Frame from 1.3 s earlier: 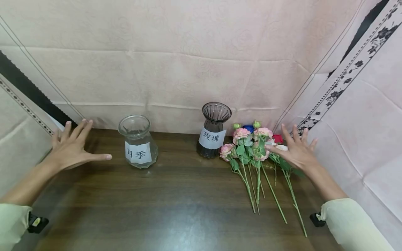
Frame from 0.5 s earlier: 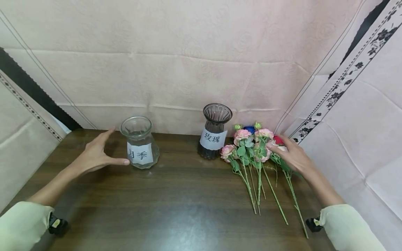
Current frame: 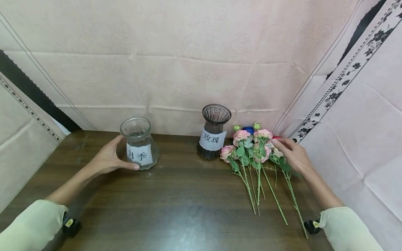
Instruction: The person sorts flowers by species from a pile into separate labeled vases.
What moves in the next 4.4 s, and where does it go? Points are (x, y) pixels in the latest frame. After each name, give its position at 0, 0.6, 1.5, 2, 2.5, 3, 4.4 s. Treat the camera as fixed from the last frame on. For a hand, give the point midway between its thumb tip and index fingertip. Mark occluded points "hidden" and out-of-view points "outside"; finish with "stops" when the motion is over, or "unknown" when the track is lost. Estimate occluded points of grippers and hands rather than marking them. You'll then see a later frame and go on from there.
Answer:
pink rose spray: (237, 160) (237, 160) (237, 160) (237, 160) (237, 160) (238, 156) (244, 149)
right hand: (273, 140) (263, 155) (249, 172) (244, 181) (242, 186) (241, 183) (221, 170)

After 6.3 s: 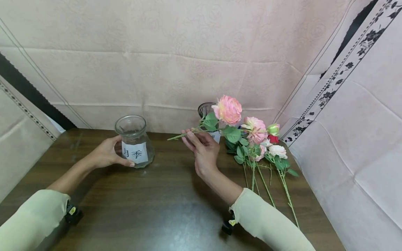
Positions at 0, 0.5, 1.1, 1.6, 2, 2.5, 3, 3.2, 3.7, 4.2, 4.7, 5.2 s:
pink rose spray: (224, 125) (214, 115) (195, 111) (174, 108) (159, 110) (155, 93) (139, 118) stops
right hand: (188, 131) (175, 120) (159, 117) (148, 122) (143, 123) (143, 123) (146, 133) (148, 138) (158, 146) (169, 153) (186, 155) (204, 154)

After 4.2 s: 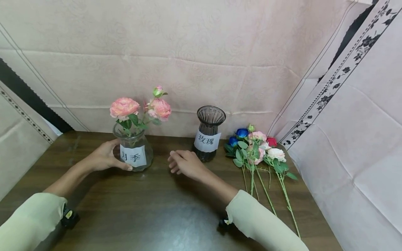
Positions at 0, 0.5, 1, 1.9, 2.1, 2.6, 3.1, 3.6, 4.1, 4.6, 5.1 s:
cream white rose spray: (278, 169) (278, 169) (278, 169) (278, 169) (278, 169) (278, 169) (278, 169) (278, 169) (278, 169) (275, 166) (277, 160)
right hand: (168, 156) (185, 158) (203, 157) (237, 158) (245, 158) (259, 163) (273, 168) (286, 180) (284, 190) (280, 191) (280, 185)

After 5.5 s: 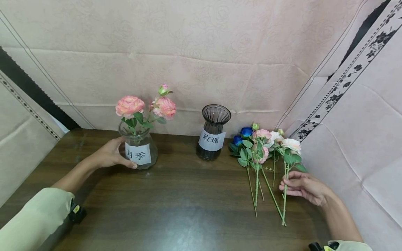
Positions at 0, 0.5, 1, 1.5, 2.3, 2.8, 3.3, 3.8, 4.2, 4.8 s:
cream white rose spray: (288, 162) (285, 156) (279, 148) (273, 142) (269, 138) (265, 135) (261, 131) (254, 127) (247, 125) (237, 119)
right hand: (285, 181) (279, 176) (270, 169) (258, 160) (245, 153) (239, 147) (231, 141) (222, 138) (214, 135) (203, 127)

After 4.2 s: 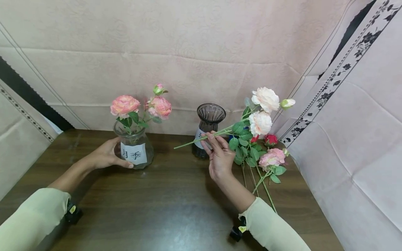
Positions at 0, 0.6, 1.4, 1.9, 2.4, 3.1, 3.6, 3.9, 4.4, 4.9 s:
cream white rose spray: (241, 123) (231, 117) (214, 108) (196, 107) (173, 106) (149, 123) (139, 128) stops
right hand: (209, 134) (199, 126) (180, 114) (162, 116) (144, 122) (141, 137) (152, 146) (161, 149) (176, 151) (189, 154)

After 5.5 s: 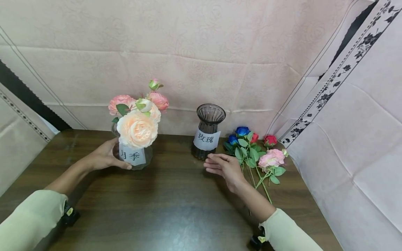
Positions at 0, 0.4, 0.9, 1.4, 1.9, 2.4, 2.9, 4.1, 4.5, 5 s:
pink rose spray: (270, 168) (270, 168) (270, 168) (270, 168) (270, 168) (270, 168) (268, 166) (264, 156) (268, 151) (268, 146)
right hand: (208, 156) (222, 156) (237, 158) (249, 162) (265, 168) (265, 177) (258, 177) (257, 165) (258, 159) (256, 152)

